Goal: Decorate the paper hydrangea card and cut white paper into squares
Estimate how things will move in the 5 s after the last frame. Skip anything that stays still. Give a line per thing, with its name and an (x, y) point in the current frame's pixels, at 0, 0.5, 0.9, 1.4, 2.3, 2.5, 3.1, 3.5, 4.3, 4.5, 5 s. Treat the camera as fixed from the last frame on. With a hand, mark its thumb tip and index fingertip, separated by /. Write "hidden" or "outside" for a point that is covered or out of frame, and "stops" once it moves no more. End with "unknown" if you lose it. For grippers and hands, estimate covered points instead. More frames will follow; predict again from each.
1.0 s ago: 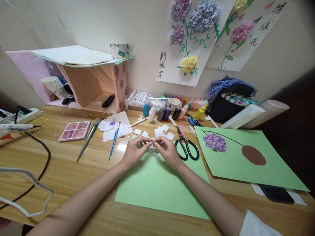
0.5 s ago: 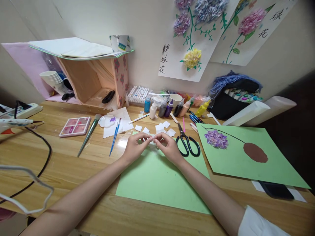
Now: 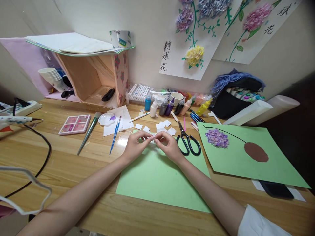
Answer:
small white paper square: (153, 138) (154, 138) (154, 138) (154, 137) (153, 137) (153, 137) (153, 137) (153, 137) (154, 138) (154, 137) (147, 134)
left hand: (154, 138)/(155, 139) (154, 138)/(153, 139) (154, 138)/(154, 138) (154, 137)/(154, 138) (153, 137)/(154, 138) (154, 137)/(154, 138) (154, 137)/(154, 138) (154, 138)/(154, 138) (154, 139)/(155, 139) (152, 136)/(153, 137) (148, 131)/(147, 134)

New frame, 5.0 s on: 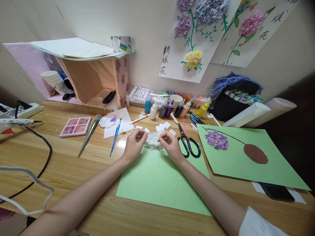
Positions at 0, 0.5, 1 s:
left hand: (148, 133)/(147, 136) (149, 136)/(149, 139) (145, 144)/(145, 139)
right hand: (159, 138)/(161, 140) (165, 138)/(166, 140) (162, 136)/(163, 141)

